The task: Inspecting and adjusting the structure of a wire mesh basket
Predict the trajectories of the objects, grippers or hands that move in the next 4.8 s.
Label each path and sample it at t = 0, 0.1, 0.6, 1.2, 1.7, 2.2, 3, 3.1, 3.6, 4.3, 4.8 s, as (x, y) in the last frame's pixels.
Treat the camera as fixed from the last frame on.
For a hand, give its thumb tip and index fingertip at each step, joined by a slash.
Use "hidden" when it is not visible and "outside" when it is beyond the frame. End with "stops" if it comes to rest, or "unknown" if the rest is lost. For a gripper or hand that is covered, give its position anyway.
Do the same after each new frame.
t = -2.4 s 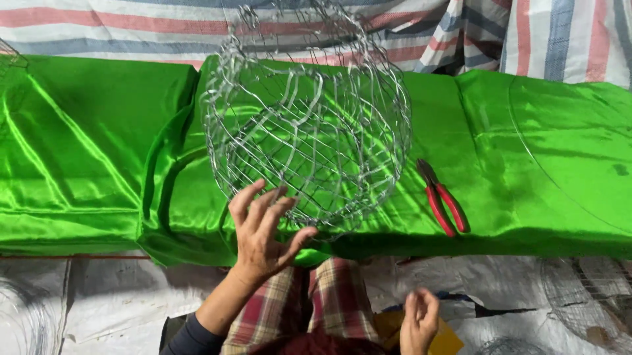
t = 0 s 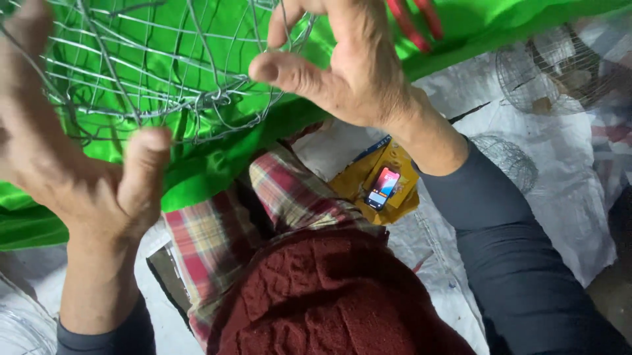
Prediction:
silver wire mesh basket: (163, 44) (147, 40) outside outside outside outside outside outside outside outside outside
left hand: (174, 125)/(44, 23) (170, 88)/(94, 50) (202, 107)/(147, 76) outside outside outside outside (152, 214)/(47, 146) (151, 183)/(92, 148) (174, 174)/(107, 150) outside
right hand: (251, 82)/(271, 11) (255, 81)/outside (263, 88)/(294, 65) outside outside outside (295, 118)/(314, 61) (285, 131)/(294, 76) (196, 157)/(235, 90) (233, 130)/(255, 111) outside

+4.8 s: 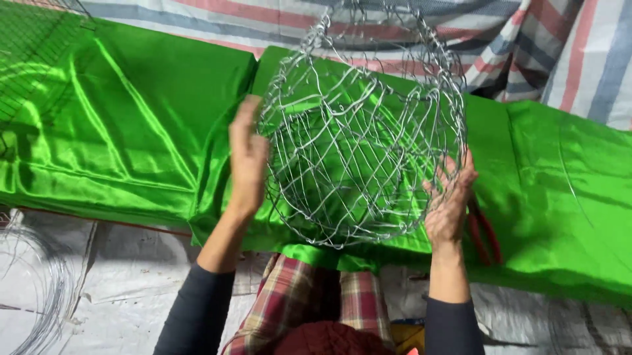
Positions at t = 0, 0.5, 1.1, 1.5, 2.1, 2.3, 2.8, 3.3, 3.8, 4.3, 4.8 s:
silver wire mesh basket: (363, 126) (367, 122) (364, 121) (359, 114) (357, 125) (350, 124) (346, 125) (347, 125) (348, 123) (349, 124) (369, 126)
left hand: (273, 139)/(255, 101) (273, 118)/(276, 97) (262, 109)/(279, 99) (246, 71)/(273, 66) (342, 226)/(333, 210) (339, 220)/(321, 214) (340, 229)/(320, 217) (350, 225)/(335, 223) (348, 225)/(337, 223) (250, 161)/(243, 129) (246, 106)/(270, 103)
right hand: (479, 172)/(469, 147) (463, 180)/(462, 151) (452, 170)/(455, 147) (436, 201)/(453, 166) (383, 234)/(407, 213) (377, 227)/(393, 215) (379, 227)/(392, 219) (380, 224)/(394, 216) (382, 222)/(393, 216) (458, 198)/(459, 170) (421, 221)/(453, 194)

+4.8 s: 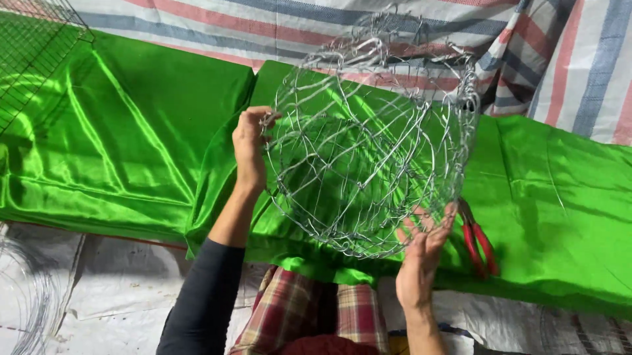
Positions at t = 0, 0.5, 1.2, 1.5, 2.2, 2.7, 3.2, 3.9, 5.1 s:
silver wire mesh basket: (371, 140) (373, 135) (371, 132) (365, 136) (367, 131) (362, 132) (349, 136) (360, 140) (351, 140)
left hand: (251, 118)/(273, 115) (249, 155)/(273, 155) (256, 138)/(272, 138) (269, 84)/(282, 89) (295, 84)/(306, 96) (282, 80)/(283, 80) (238, 81)/(266, 80) (335, 236)/(340, 219) (325, 249)/(310, 216)
right hand: (422, 234)/(452, 207) (459, 225)/(479, 195) (448, 195)/(466, 167) (444, 198)/(461, 171) (443, 199)/(455, 169) (441, 198)/(459, 164) (434, 237)/(453, 194) (372, 249)/(398, 227) (395, 256)/(416, 232)

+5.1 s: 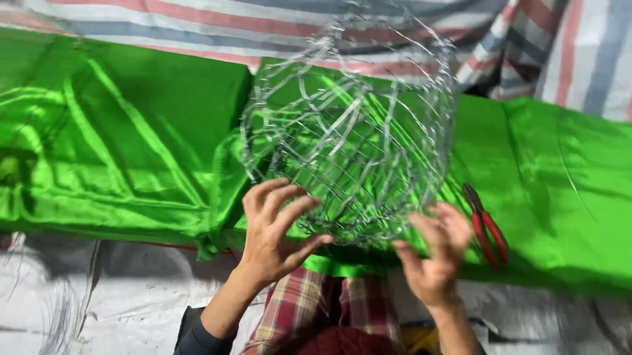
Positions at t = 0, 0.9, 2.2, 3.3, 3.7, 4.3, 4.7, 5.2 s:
silver wire mesh basket: (349, 128) (417, 150) (371, 131) (372, 130) (369, 135) (389, 127) (383, 126) (380, 129)
left hand: (328, 235)/(312, 204) (295, 122)/(296, 100) (327, 209)/(292, 163) (329, 228)/(324, 196) (330, 230)/(331, 192) (331, 233)/(319, 199) (334, 230)/(317, 198) (282, 149)/(270, 125)
right hand: (398, 240)/(418, 216) (507, 215)/(496, 195) (432, 221)/(451, 187) (408, 228)/(432, 211) (415, 223)/(435, 208) (398, 235)/(421, 222) (391, 234)/(416, 219) (473, 183)/(461, 163)

